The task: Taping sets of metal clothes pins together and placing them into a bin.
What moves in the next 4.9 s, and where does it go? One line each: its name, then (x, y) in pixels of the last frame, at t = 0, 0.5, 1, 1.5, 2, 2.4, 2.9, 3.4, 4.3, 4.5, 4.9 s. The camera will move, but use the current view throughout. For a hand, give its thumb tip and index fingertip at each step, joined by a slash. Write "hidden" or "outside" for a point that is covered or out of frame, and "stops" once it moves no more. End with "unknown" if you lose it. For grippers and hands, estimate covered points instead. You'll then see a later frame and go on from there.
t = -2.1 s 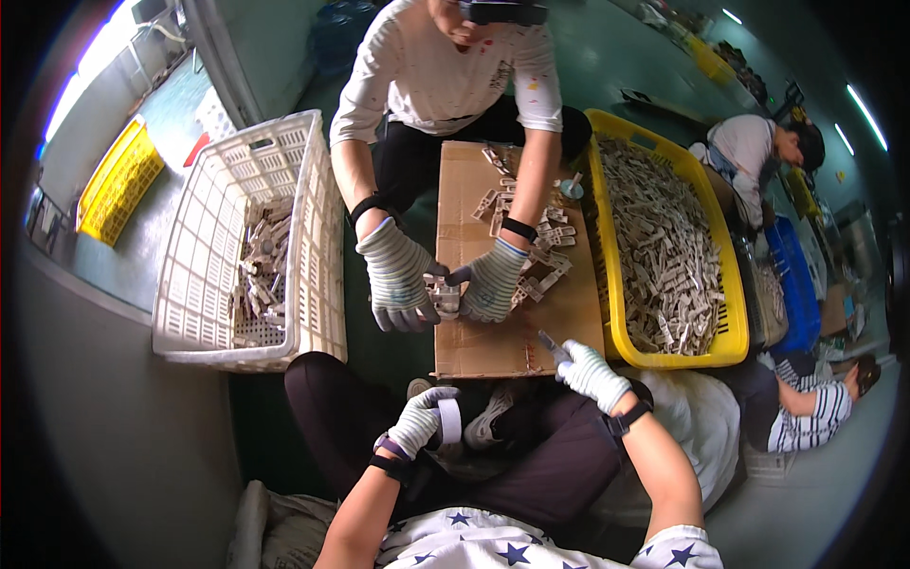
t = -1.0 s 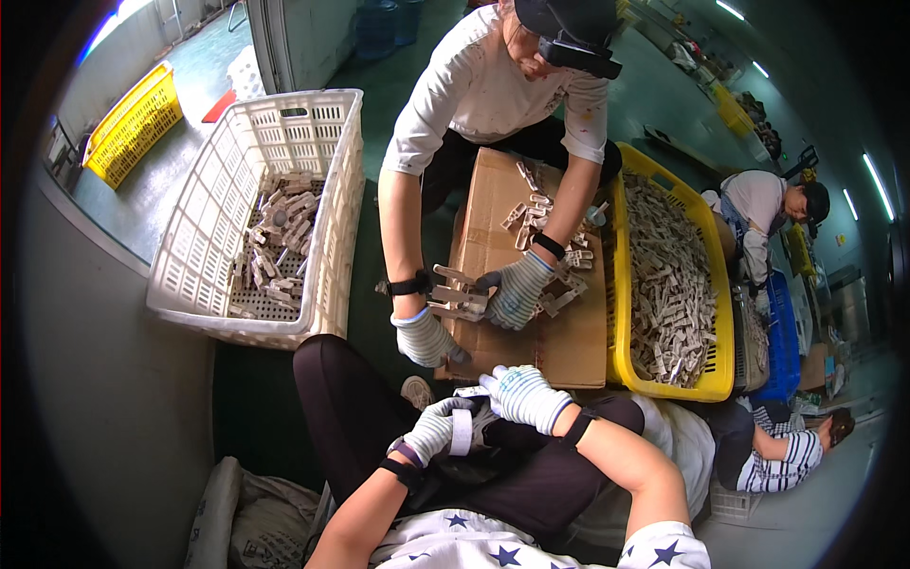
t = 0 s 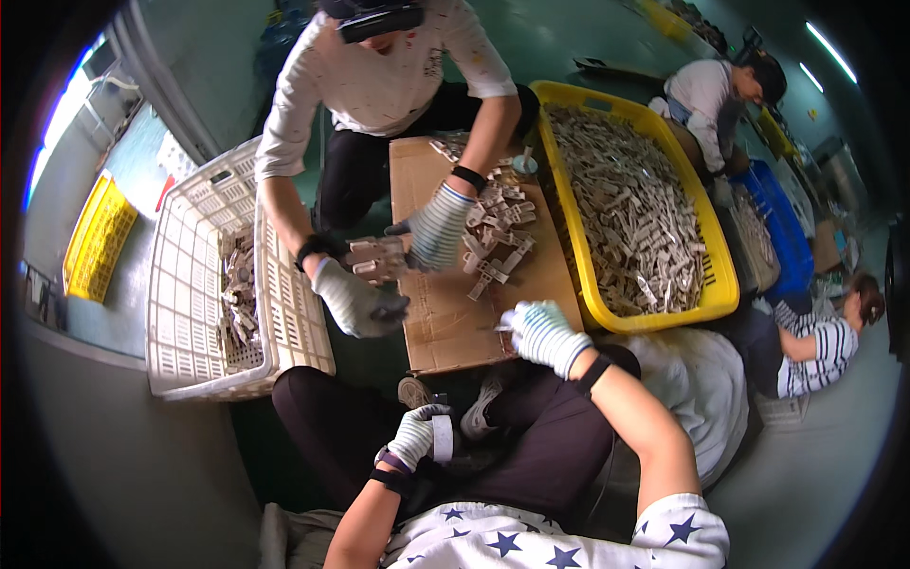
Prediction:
white tape roll: (441, 437) (420, 432) (400, 435) (406, 433) (412, 431) (415, 281) (423, 243) (402, 152) (447, 430) (452, 430) (439, 429)
flat metal cutting blade: (505, 326) (528, 311) stops
metal spindle with round base: hidden hidden hidden hidden (546, 384) (559, 386) (594, 239) (525, 163) (538, 182) stops
metal spindle with round base: hidden hidden hidden hidden hidden hidden (601, 268) (579, 254) (549, 234) (546, 224) (546, 224)
left hand: (450, 422)/(451, 412) (416, 408)/(427, 403) (397, 404)/(414, 405) (418, 437)/(413, 409) (426, 412)/(428, 403) (417, 262)/(426, 258) (427, 212)/(437, 217) (400, 126)/(411, 122) (458, 418)/(459, 406) (458, 416)/(458, 406) (442, 414)/(442, 403)
right hand: (520, 338)/(515, 324) (611, 362)/(608, 353) (505, 427)/(508, 426) (515, 422)/(513, 419) (549, 398)/(553, 395) (566, 404)/(564, 404) (627, 278)/(629, 272) (543, 188)/(545, 186) (559, 224)/(561, 220) (569, 221)/(568, 198) (637, 290)/(640, 267)

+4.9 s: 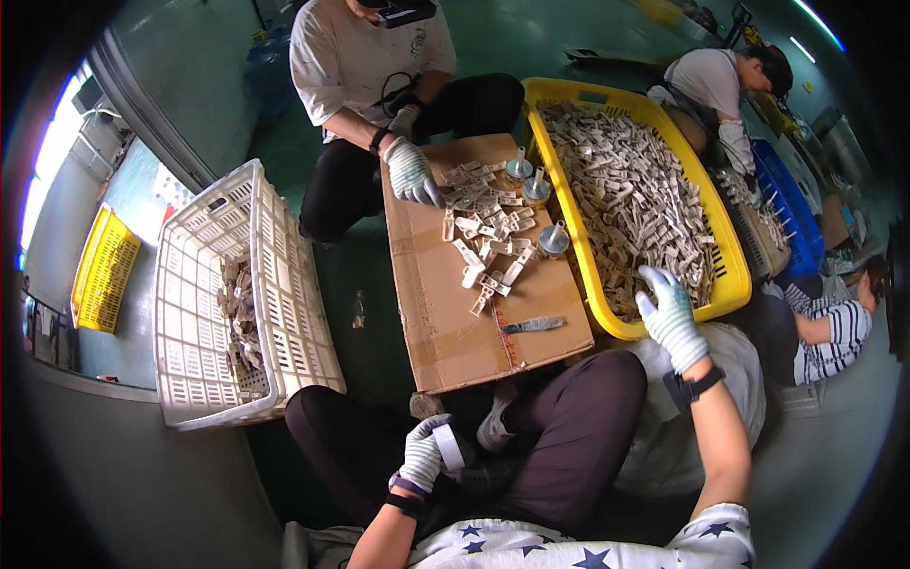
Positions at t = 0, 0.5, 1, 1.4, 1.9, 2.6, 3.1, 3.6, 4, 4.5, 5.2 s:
white tape roll: (449, 447) (432, 428) (401, 426) hidden hidden (404, 420) (441, 429) stops
metal spindle with round base: hidden hidden hidden hidden hidden hidden (615, 307) (552, 241) (547, 233) stops
metal spindle with round base: hidden hidden hidden hidden hidden hidden (628, 345) (556, 267) (558, 264) (551, 263) (545, 266)
left hand: (452, 431)/(451, 420) (429, 407)/(433, 403) (401, 407)/(415, 395) (408, 422)/(404, 404) (410, 423)/(402, 407) (424, 422)/(425, 406) (437, 409)/(441, 412) (444, 411)/(451, 407) (446, 411)/(453, 407) (448, 408)/(455, 405) (446, 415)/(449, 408)
right hand: (647, 296)/(649, 271) (590, 456)/(590, 453) (562, 500)/(565, 499) (554, 504)/(559, 497) (533, 483)/(531, 483) (575, 477)/(575, 470) (639, 317)/(638, 308) (560, 221)/(562, 224) (560, 226)/(562, 223) (546, 273)/(554, 237) (520, 305)/(517, 290)

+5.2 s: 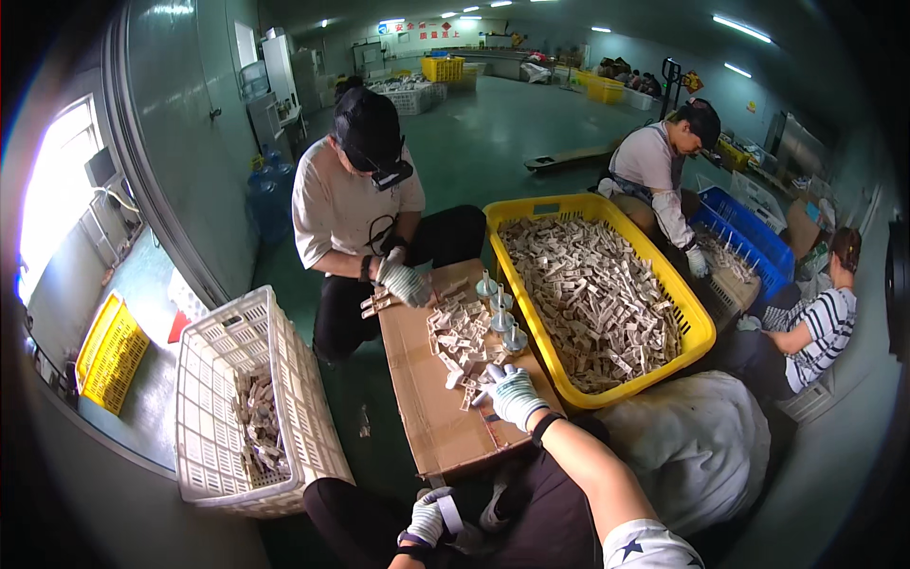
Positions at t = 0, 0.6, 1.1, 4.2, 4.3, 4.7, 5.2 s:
left hand: (447, 498)/(449, 492) (439, 500)/(444, 495) (424, 497)/(436, 493) (450, 498)/(447, 499) (463, 502)/(458, 499) (435, 493)/(441, 497) (436, 505)/(436, 497)
right hand: (497, 399)/(493, 388) (505, 372)/(521, 357) (503, 375)/(516, 354) (602, 518)/(605, 516) (600, 523)/(605, 520) (561, 536)/(561, 530) (587, 501)/(591, 497)

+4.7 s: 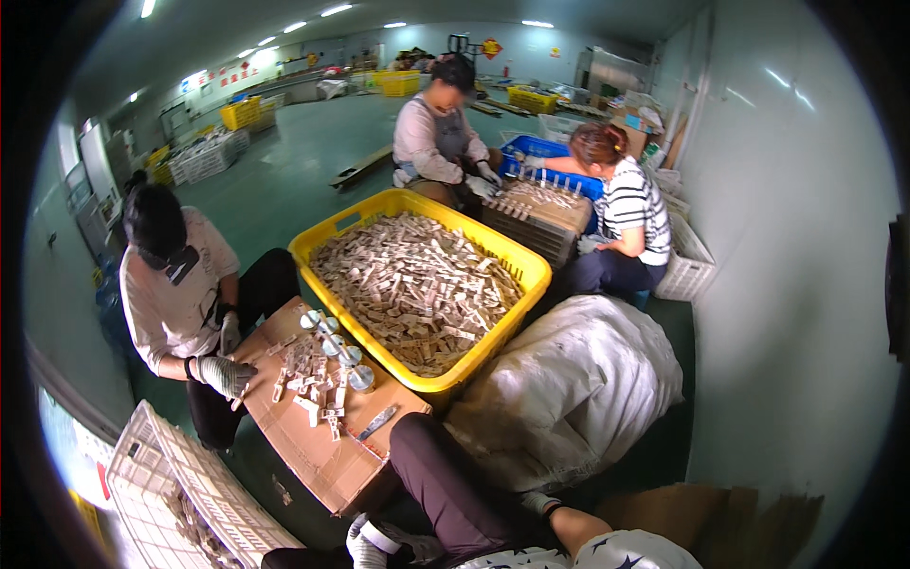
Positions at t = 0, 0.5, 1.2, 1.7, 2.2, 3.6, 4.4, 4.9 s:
left hand: (359, 528)/(366, 529) (364, 538)/(359, 531) (374, 524)/(370, 518) stops
right hand: (503, 506)/(501, 501) (501, 466)/(504, 462) (359, 507)/(355, 499) (385, 508)/(385, 501) (384, 500)/(386, 498) (401, 512)/(398, 516) (395, 522)/(389, 522) (395, 517)/(390, 517)

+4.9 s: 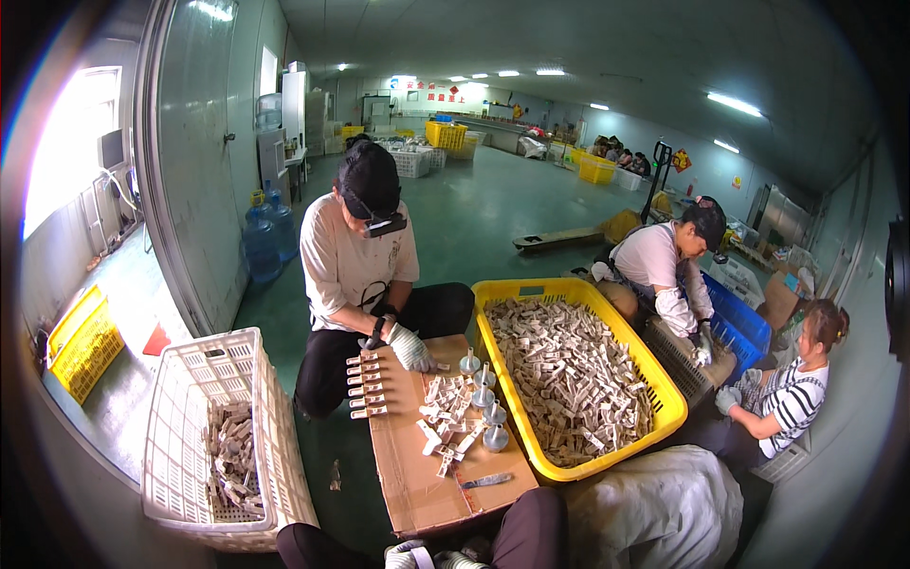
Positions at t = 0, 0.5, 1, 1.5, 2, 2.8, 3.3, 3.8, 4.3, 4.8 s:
right hand: (443, 558)/(439, 556) (449, 560)/(445, 564) (436, 563)/(433, 566) (429, 564)/(425, 565) stops

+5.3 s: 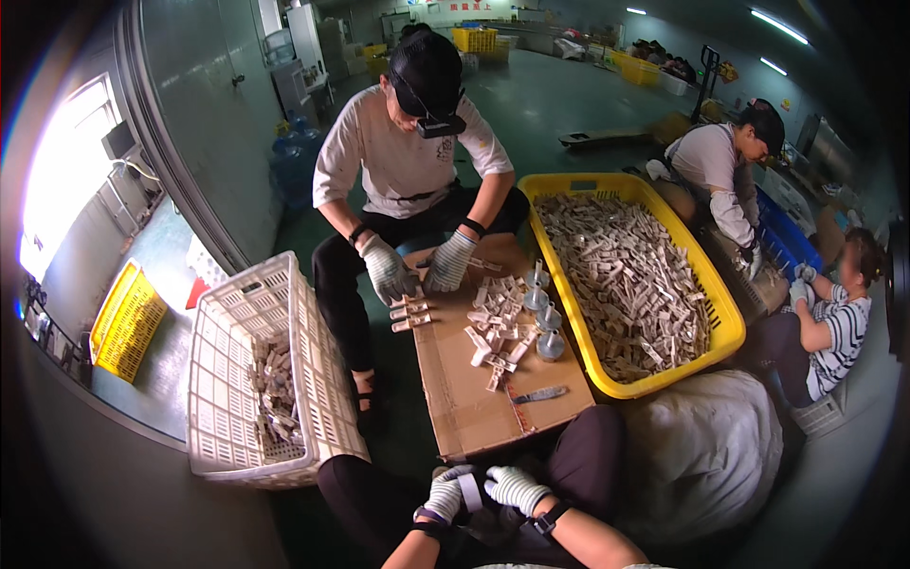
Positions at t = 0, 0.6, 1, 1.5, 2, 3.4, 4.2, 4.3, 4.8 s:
white tape roll: (471, 492) (482, 495) (482, 495) (481, 496) (484, 498) (483, 497) (485, 495) (484, 495) (488, 506)
flat metal cutting blade: (540, 394) (530, 389) (533, 397) (540, 391) (543, 400) (558, 403) hidden hidden hidden
left hand: (468, 475)/(474, 469) (484, 480)/(485, 472) (484, 479)/(484, 472) (483, 482)/(483, 473) (484, 486)/(487, 476) (486, 482)/(486, 472) (487, 479)/(485, 471) (486, 478)/(486, 470) (492, 491)/(495, 483)
right hand: (488, 483)/(493, 475) (558, 398)/(551, 390) (556, 403)/(553, 394) (554, 401)/(556, 393) (554, 404)/(556, 398) (569, 412)/(566, 400) (494, 459)/(495, 454) stops

